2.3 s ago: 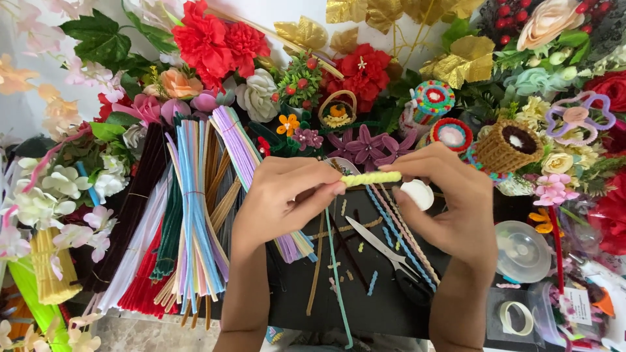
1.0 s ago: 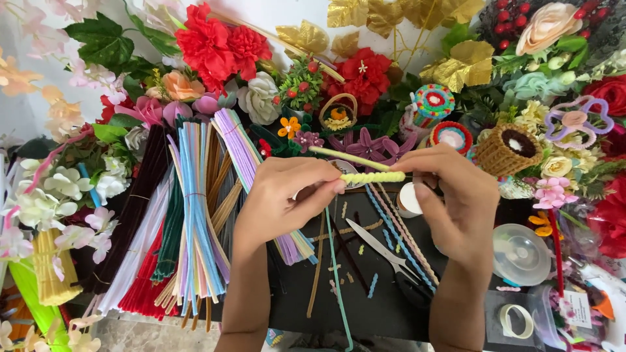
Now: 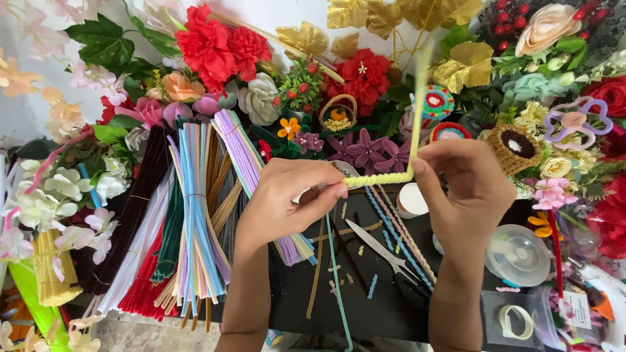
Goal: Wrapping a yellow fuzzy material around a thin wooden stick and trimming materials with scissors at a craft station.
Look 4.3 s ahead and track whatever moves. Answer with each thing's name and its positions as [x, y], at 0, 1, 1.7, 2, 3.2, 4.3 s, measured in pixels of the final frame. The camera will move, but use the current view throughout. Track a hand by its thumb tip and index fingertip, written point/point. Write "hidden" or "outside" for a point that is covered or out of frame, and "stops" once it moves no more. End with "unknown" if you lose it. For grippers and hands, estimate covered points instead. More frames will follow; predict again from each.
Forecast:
yellow fuzzy pipe cleaner: [386, 178] [393, 175] [384, 180] [392, 183] [373, 177] [398, 181]
left hand: [345, 184]/[342, 195] [337, 183]/[337, 193] [341, 184]/[340, 192] [339, 189]/[340, 196] [329, 175]/[331, 186] [340, 186]/[340, 197]
right hand: [416, 157]/[429, 152] [422, 166]/[417, 165] [403, 178]/[403, 181] [415, 185]/[405, 183] [418, 177]/[401, 183] [436, 159]/[438, 163]

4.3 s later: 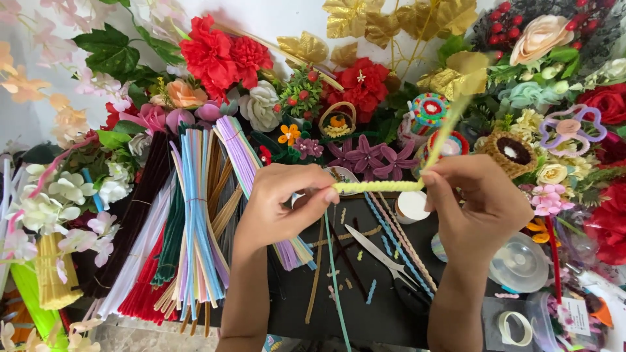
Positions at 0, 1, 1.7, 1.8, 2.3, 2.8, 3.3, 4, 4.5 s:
yellow fuzzy pipe cleaner: [391, 186] [391, 185] [370, 175] [376, 176] [391, 174] [390, 173] [388, 174] [382, 182] [366, 191]
left hand: [335, 191]/[336, 201] [330, 191]/[332, 201] [325, 175]/[325, 191] [325, 176]/[327, 192] [328, 180]/[330, 196] [328, 182]/[330, 196] [321, 185]/[323, 201] [321, 190]/[324, 206] [312, 181]/[317, 198]
right hand: [429, 165]/[430, 169] [430, 185]/[417, 185] [403, 189]/[397, 178] [400, 181]/[401, 183] [429, 175]/[407, 169] [431, 168]/[418, 171] [431, 177]/[442, 173] [417, 184]/[417, 171] [395, 184]/[395, 183]

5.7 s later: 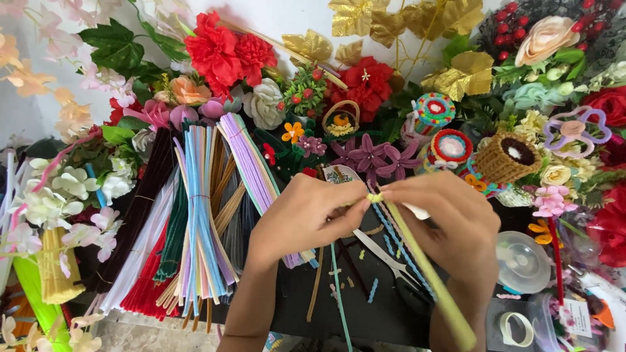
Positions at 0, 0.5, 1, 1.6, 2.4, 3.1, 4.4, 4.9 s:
yellow fuzzy pipe cleaner: [378, 198] [389, 207] [382, 196] [384, 173] [379, 178] [369, 227] [364, 200] [385, 240]
thin pale stick: hidden hidden [402, 192] [417, 154] [413, 164] hidden hidden [415, 246]
left hand: [364, 202]/[345, 214] [375, 204]/[352, 219] [367, 195]/[348, 211] [369, 177]/[360, 199] [372, 178]/[346, 202] [357, 231]/[320, 242] [347, 199]/[328, 216] [371, 234]/[339, 247]
right hand: [392, 199]/[385, 197] [399, 206]/[403, 205] [391, 201]/[389, 195] [387, 171]/[388, 177] [386, 176]/[395, 180] [365, 189]/[370, 193] [376, 197]/[371, 199] [387, 223]/[384, 237]

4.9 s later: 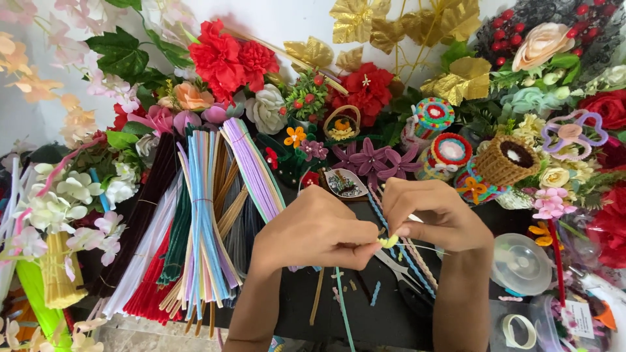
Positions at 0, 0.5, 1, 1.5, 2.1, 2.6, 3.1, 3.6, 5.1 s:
yellow fuzzy pipe cleaner: [388, 241] [362, 174] [366, 187] [377, 193] [377, 194] [374, 202] [372, 200] [378, 198] [377, 204]
thin pale stick: [419, 246] [394, 158] [380, 180] hidden hidden hidden hidden hidden hidden
left hand: [374, 235]/[343, 248] [355, 170]/[334, 200] [357, 183]/[341, 207] [366, 196]/[359, 213] [367, 196]/[360, 213] [365, 203]/[341, 217] [359, 201]/[350, 217] [362, 201]/[367, 214] [363, 209]/[347, 222]
right hand: [391, 224]/[388, 238] [370, 180]/[358, 183] [387, 180]/[379, 185] [386, 186]/[387, 188] [387, 177]/[385, 176] [381, 197]/[384, 197] [387, 197]/[385, 194] [383, 185]/[388, 187] [387, 190]/[392, 189]

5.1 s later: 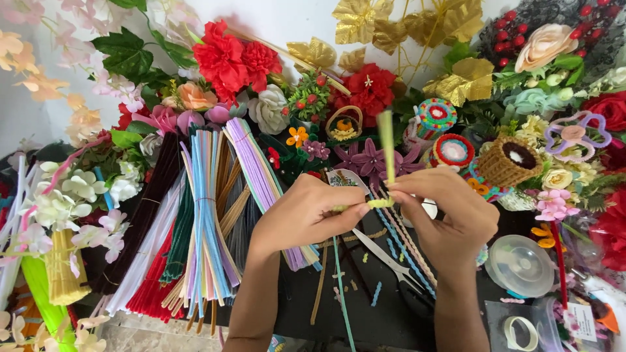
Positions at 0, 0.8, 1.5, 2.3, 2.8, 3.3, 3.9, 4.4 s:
yellow fuzzy pipe cleaner: [380, 202] [383, 206] [382, 200] [383, 214] [382, 215] [369, 199] [377, 208] [381, 201]
left hand: [366, 207]/[350, 220] [364, 211]/[342, 226] [364, 204]/[343, 218] [363, 220]/[339, 233] [369, 224]/[349, 229] [370, 205]/[351, 214] stops
right hand: [390, 188]/[395, 188] [402, 201]/[393, 196] [397, 179]/[399, 178] [386, 224]/[389, 207] [391, 197]/[407, 200] [397, 188]/[384, 184] [371, 216]/[380, 205] [391, 188]/[396, 191]

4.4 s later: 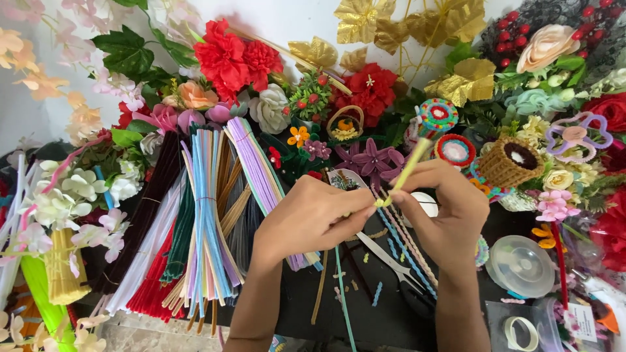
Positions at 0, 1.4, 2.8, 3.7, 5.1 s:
right hand: [394, 188]/[398, 191] [392, 193]/[386, 196] [392, 211]/[394, 209] [402, 186]/[402, 189] [403, 188]/[405, 195]

